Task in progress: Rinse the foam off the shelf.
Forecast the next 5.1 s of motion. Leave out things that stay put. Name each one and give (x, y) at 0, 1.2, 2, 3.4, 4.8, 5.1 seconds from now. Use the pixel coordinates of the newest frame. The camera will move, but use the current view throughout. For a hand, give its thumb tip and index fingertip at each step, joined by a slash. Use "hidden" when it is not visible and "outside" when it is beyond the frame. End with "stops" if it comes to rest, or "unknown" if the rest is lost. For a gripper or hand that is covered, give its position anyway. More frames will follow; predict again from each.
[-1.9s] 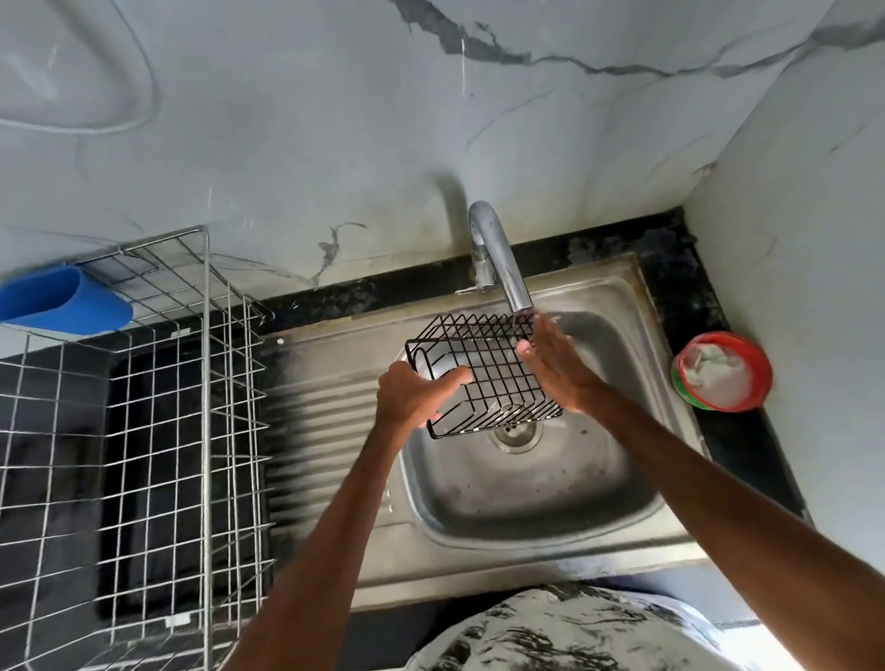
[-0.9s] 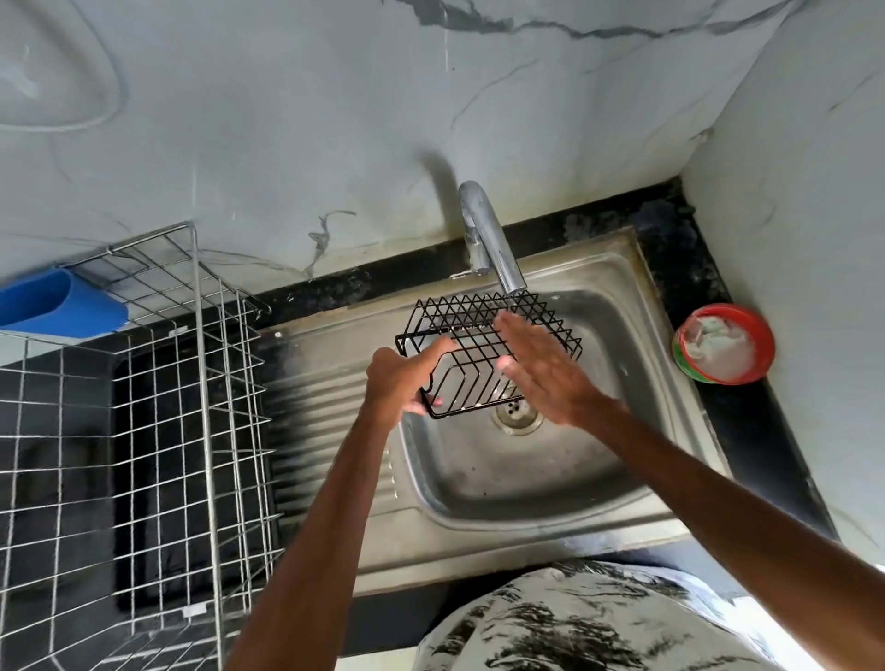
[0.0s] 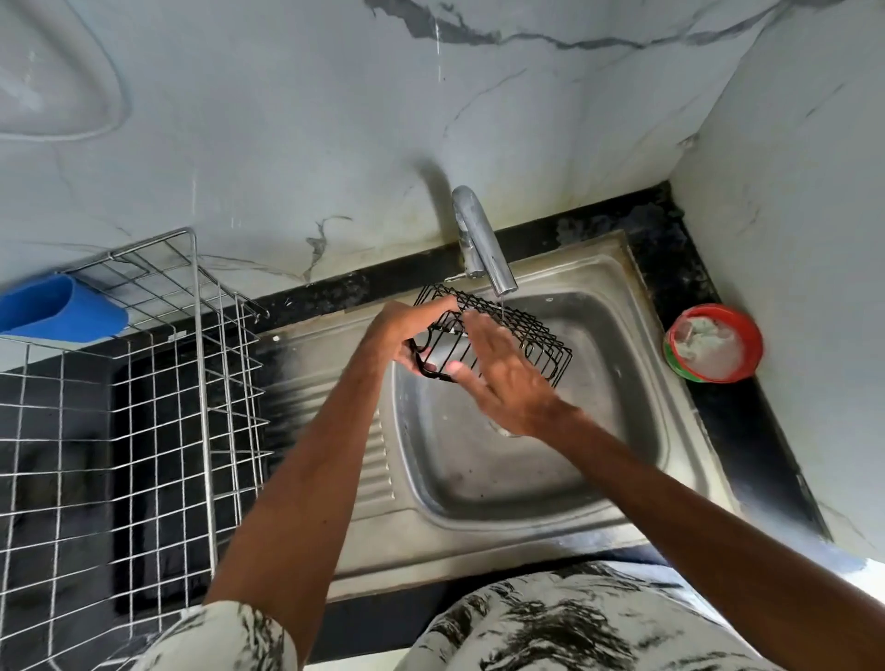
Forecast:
black wire basket shelf: (489, 340) (473, 350) (494, 367) (484, 357) (471, 352) (473, 349)
left hand: (465, 307)/(429, 327) (446, 336)/(409, 353) (479, 364)/(434, 387) (490, 330)/(429, 336) (486, 307)/(428, 322) (479, 310)/(417, 318)
right hand: (453, 366)/(470, 314) (480, 325)/(492, 308) (474, 356)/(484, 312) (486, 340)/(501, 356) (499, 327)/(501, 304) (480, 317)/(480, 285)

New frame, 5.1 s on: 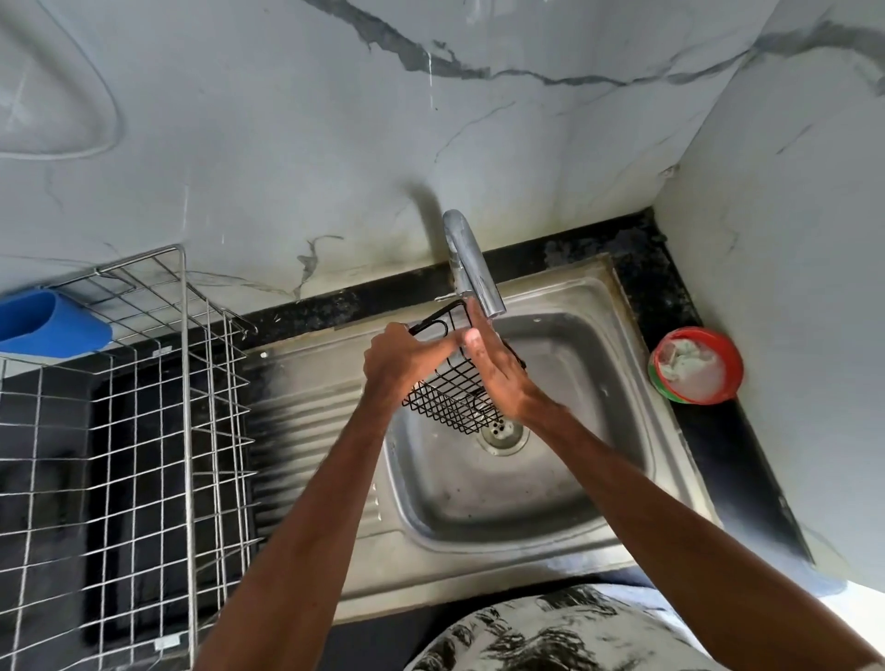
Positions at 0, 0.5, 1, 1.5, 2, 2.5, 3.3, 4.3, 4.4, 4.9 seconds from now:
black wire basket shelf: (462, 369) (458, 368) (449, 364) (459, 361) (461, 360) (457, 363) (453, 363) (440, 376) (437, 375) (451, 375)
left hand: (469, 331)/(406, 337) (457, 338)/(395, 331) (447, 334)/(399, 334) (454, 328)/(399, 326) (453, 322)/(399, 322) (445, 321)/(399, 337) (434, 327)/(384, 342) (412, 352)/(374, 382) (403, 355)/(377, 391) (390, 360)/(368, 378)
right hand: (469, 338)/(470, 306) (456, 347)/(463, 309) (480, 322)/(483, 313) (497, 320)/(495, 317) (446, 308)/(455, 284) (492, 378)/(490, 333) (497, 383)/(499, 340) (493, 317)/(496, 327) (487, 321)/(491, 331) (486, 345)/(502, 350)

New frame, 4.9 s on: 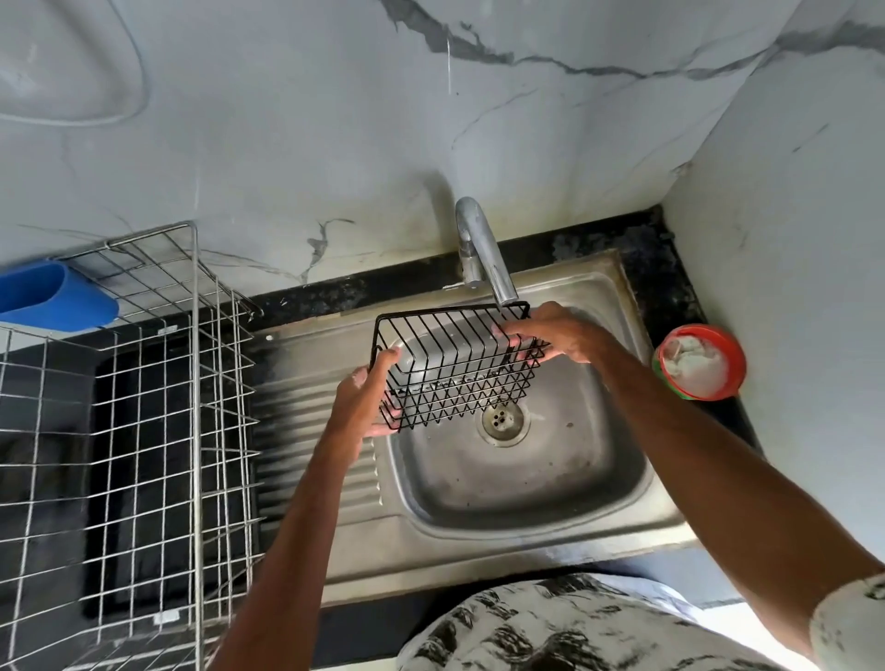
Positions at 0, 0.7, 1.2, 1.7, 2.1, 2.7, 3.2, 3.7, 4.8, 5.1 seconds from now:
black wire basket shelf: (458, 362) (472, 365) (472, 364) (473, 377) (475, 377) (472, 370) (468, 365) (463, 377) (452, 368) (457, 365)
left hand: (399, 344)/(374, 363) (489, 342)/(430, 339) (496, 345)/(450, 343) (473, 361)/(444, 363) (465, 348)/(444, 370) (446, 334)/(436, 362) (437, 343)/(422, 358) (446, 360)/(424, 370) (421, 370)/(426, 380) (431, 364)/(421, 376)
right hand: (494, 334)/(509, 340) (486, 339)/(529, 308) (472, 344)/(515, 300) (492, 340)/(504, 304) (463, 342)/(473, 304) (441, 353)/(457, 299) (466, 367)/(484, 316) (486, 312)/(509, 302) (494, 327)/(501, 335) (495, 330)/(502, 334)

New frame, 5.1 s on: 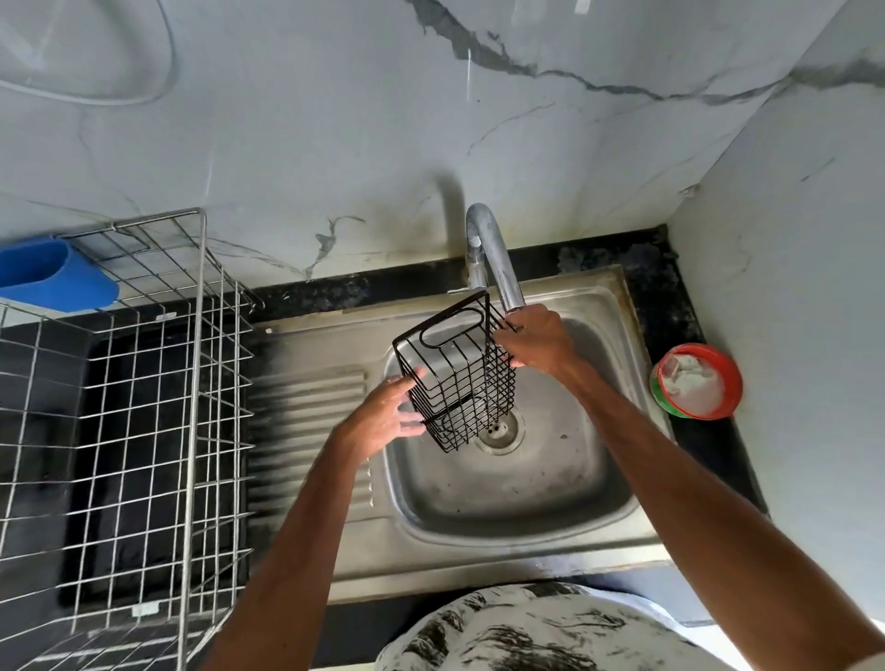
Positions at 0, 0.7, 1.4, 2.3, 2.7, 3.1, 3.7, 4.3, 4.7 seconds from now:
black wire basket shelf: (458, 369) (470, 361) (485, 356) (472, 362) (466, 355) (465, 360) (459, 369) (462, 367) (457, 362)
left hand: (433, 366)/(420, 379) (482, 343)/(406, 344) (463, 348)/(430, 352) (457, 356)/(419, 352) (449, 353)/(412, 343) (452, 341)/(397, 347) (458, 354)/(390, 364) (446, 363)/(399, 366) (440, 359)/(408, 366)
right hand: (498, 337)/(505, 341) (476, 353)/(506, 329) (487, 336)/(497, 301) (497, 318)/(493, 326) (504, 311)/(518, 320) (443, 340)/(468, 302) (460, 357)/(473, 328) (491, 301)/(500, 325) (460, 297)/(469, 295)

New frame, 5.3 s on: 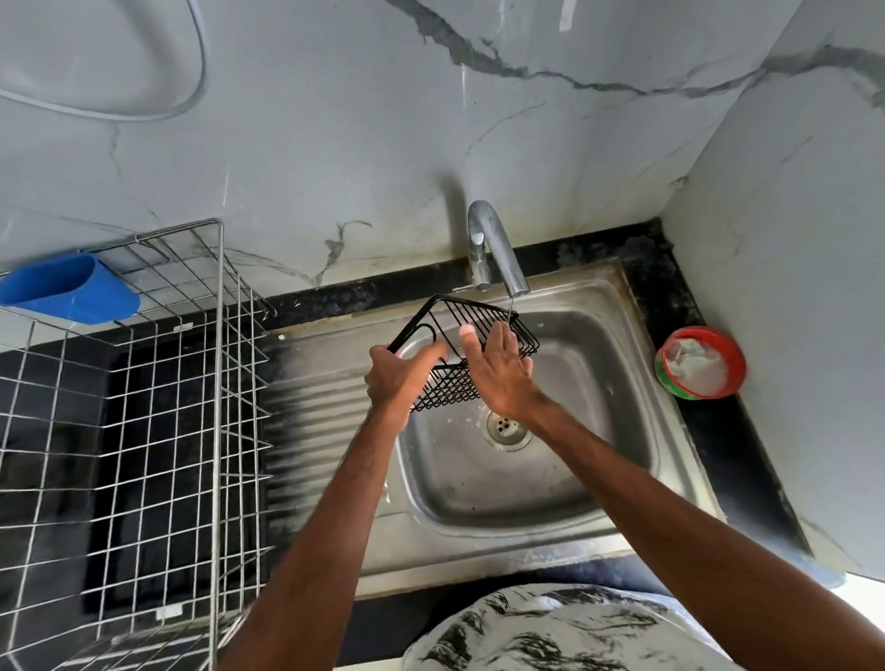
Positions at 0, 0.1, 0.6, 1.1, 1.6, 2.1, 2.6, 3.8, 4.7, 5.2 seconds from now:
black wire basket shelf: (460, 353) (459, 353) (455, 352) (457, 348) (456, 355) (452, 353) (449, 360) (485, 359) (478, 370) (486, 370)
left hand: (448, 345)/(399, 355) (447, 349)/(398, 357) (448, 350)/(404, 361) (435, 349)/(404, 357) (430, 355)/(400, 355) (422, 361)/(395, 368) (404, 380)/(398, 384) (483, 331)/(429, 366) (468, 359)/(438, 374) (474, 361)/(451, 372)
right hand: (461, 331)/(497, 321) (473, 315)/(502, 317) (477, 281)/(501, 310) (434, 308)/(474, 298) (511, 298)/(519, 326) (439, 313)/(475, 297) (480, 322)/(511, 324) (461, 340)/(506, 286) (477, 295)/(513, 298) (519, 275)/(515, 308)

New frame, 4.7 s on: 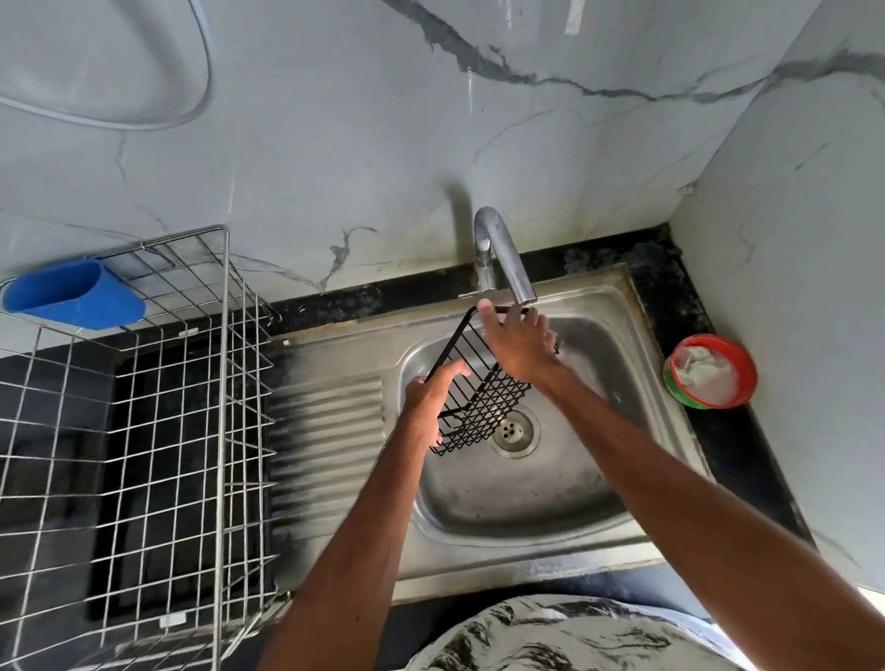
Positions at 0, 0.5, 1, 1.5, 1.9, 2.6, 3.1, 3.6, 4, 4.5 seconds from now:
black wire basket shelf: (484, 378) (492, 378) (483, 382) (484, 379) (489, 380) (502, 368) (505, 366) (523, 422) (486, 399) (481, 404)
left hand: (474, 367)/(443, 381) (481, 370)/(457, 380) (476, 368)/(465, 396) (483, 372)/(467, 396) (470, 384)/(455, 386) (460, 366)/(457, 375) (459, 377)/(455, 360) (478, 384)/(473, 368) (456, 349)/(450, 340) (443, 352)/(448, 365)
right hand: (483, 303)/(519, 305) (526, 282)/(522, 315) (479, 301)/(485, 305) (504, 285)/(506, 286) (504, 318)/(517, 301) (549, 304)/(547, 292) (566, 290)/(543, 340) (521, 382)/(523, 391) (532, 379)/(524, 382) (530, 363)/(519, 365)

